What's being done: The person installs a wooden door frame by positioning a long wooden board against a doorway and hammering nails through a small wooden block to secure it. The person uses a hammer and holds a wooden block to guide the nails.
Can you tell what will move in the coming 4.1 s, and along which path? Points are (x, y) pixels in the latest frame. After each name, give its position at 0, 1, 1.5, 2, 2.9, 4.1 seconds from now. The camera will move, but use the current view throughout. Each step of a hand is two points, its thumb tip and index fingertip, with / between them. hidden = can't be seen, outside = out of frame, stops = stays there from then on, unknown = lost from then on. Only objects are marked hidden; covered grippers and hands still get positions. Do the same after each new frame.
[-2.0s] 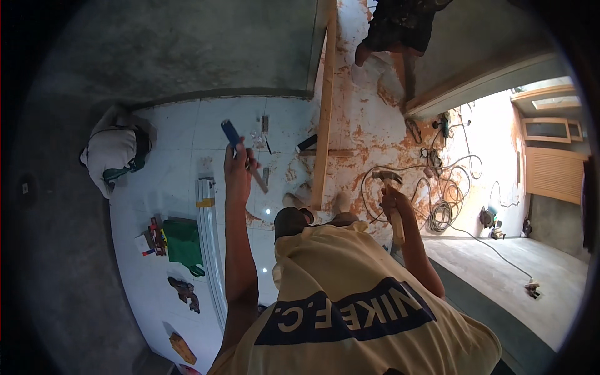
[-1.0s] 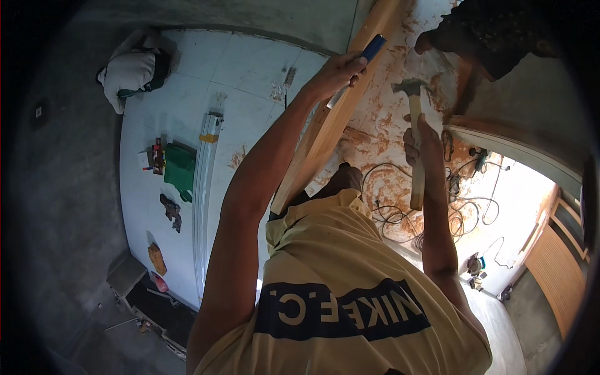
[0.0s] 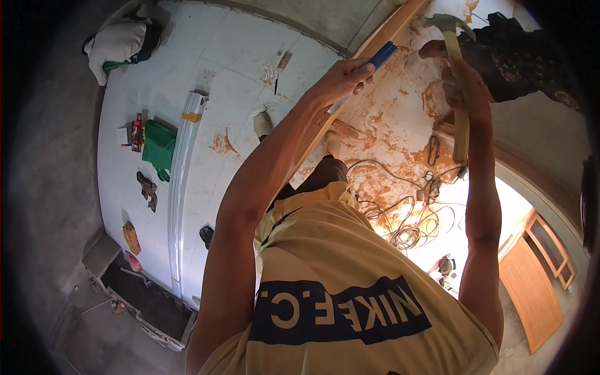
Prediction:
blue-handled chisel: (362, 76) (361, 79) (362, 77) (358, 78) (351, 81) (352, 83)
wooden-handled claw hammer: (458, 84) (458, 75) (453, 75) (447, 81) (437, 83) (443, 100)
left hand: (376, 64)/(377, 76) (376, 63)/(376, 76) (375, 64)/(373, 78) (371, 65)/(369, 82) (362, 69)/(363, 83) (363, 71)/(363, 85)
right hand: (448, 61)/(435, 57) (443, 55)/(430, 52) (439, 55)/(426, 54) (435, 57)/(421, 56) (422, 59)/(409, 60) (433, 73)/(416, 68)

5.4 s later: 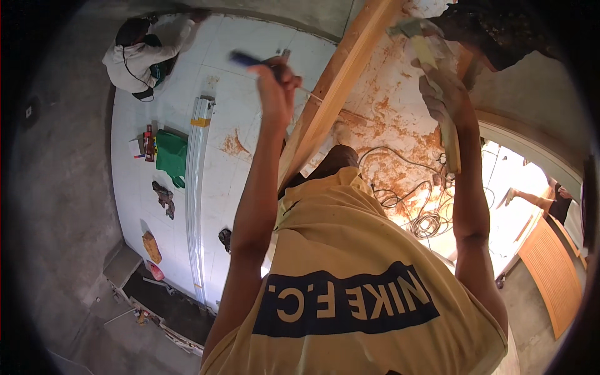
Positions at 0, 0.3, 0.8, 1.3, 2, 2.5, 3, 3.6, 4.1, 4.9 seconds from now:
blue-handled chisel: (276, 75) (293, 104) (300, 104) (301, 107) (246, 144) (253, 95) (347, 16) (360, 31) (345, 64) (316, 100)
wooden-handled claw hammer: (440, 92) (422, 138) (413, 158) (421, 163) (274, 153) (259, 135) (316, 38) (341, 30) (322, 62) (300, 105)
wooden door panel: (336, 86) (345, 85) (344, 93) (345, 98) (348, 44) (355, 70) (358, 69) (356, 60) (342, 92) (314, 138)
left hand: (256, 59)/(281, 59) (309, 105)/(299, 96) (316, 103)/(320, 92) (309, 100)/(308, 93) (238, 128)/(262, 124) (278, 83)/(271, 91) (365, 35)/(350, 24) (364, 40)/(362, 27) (350, 71)/(350, 57) (322, 110)/(321, 96)
right hand: (427, 64)/(413, 62) (417, 115)/(406, 113) (408, 138)/(400, 136) (417, 143)/(408, 142) (267, 163)/(278, 146) (285, 173)/(295, 163) (301, 168)/(284, 162) (294, 170)/(283, 167) (286, 198)/(277, 192) (269, 226)/(263, 221)

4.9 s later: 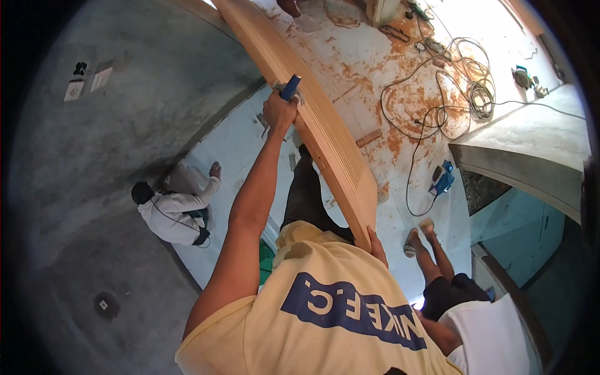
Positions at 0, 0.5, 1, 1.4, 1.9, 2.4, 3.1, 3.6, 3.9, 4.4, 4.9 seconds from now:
blue-handled chisel: (284, 98) (285, 144) (270, 230) (302, 256) (283, 259) (271, 144) (296, 107) stops
wooden-handled claw hammer: (281, 112) (291, 161) (304, 235) (335, 258) (334, 203) (393, 66) (363, 42) (305, 27) (296, 23) (293, 22) (291, 24)
wooden door panel: (313, 117) (306, 122) (304, 137) stops
left hand: (295, 98)/(285, 93) (292, 135)/(292, 134) (272, 214)/(275, 207) (311, 241)/(307, 231) (268, 246)/(273, 233) (264, 123)/(258, 122) (290, 85)/(281, 90) (287, 87)/(279, 93) (286, 87)/(280, 94) (286, 88)/(281, 95) (287, 90)/(283, 98)
right hand: (374, 227)/(367, 230) (377, 230)/(367, 233) (395, 207)/(392, 211) (337, 254)/(338, 242) (325, 199)/(326, 200) (378, 58)/(384, 68) (344, 36)/(353, 47) (283, 34)/(291, 40) (276, 34)/(281, 39) (274, 35)/(279, 39) (275, 38)/(278, 44)

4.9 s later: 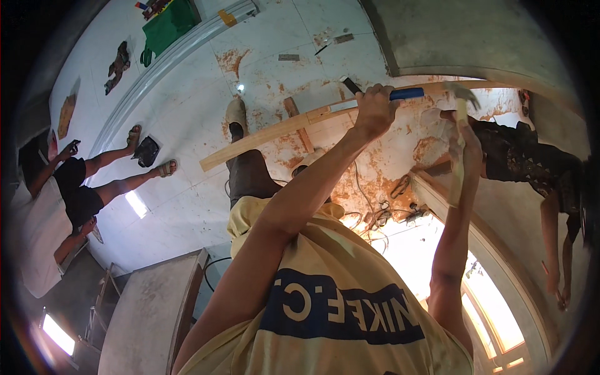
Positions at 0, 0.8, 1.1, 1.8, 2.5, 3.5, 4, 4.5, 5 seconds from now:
wooden-handled claw hammer: (461, 142) (454, 142) (447, 143) (446, 143) (448, 142) (454, 141) (456, 139) (448, 142) (441, 146)
left hand: (401, 100)/(392, 90) (399, 99)/(390, 90) (397, 100)/(389, 91) (395, 100)/(387, 90) (392, 99)/(386, 90) stops

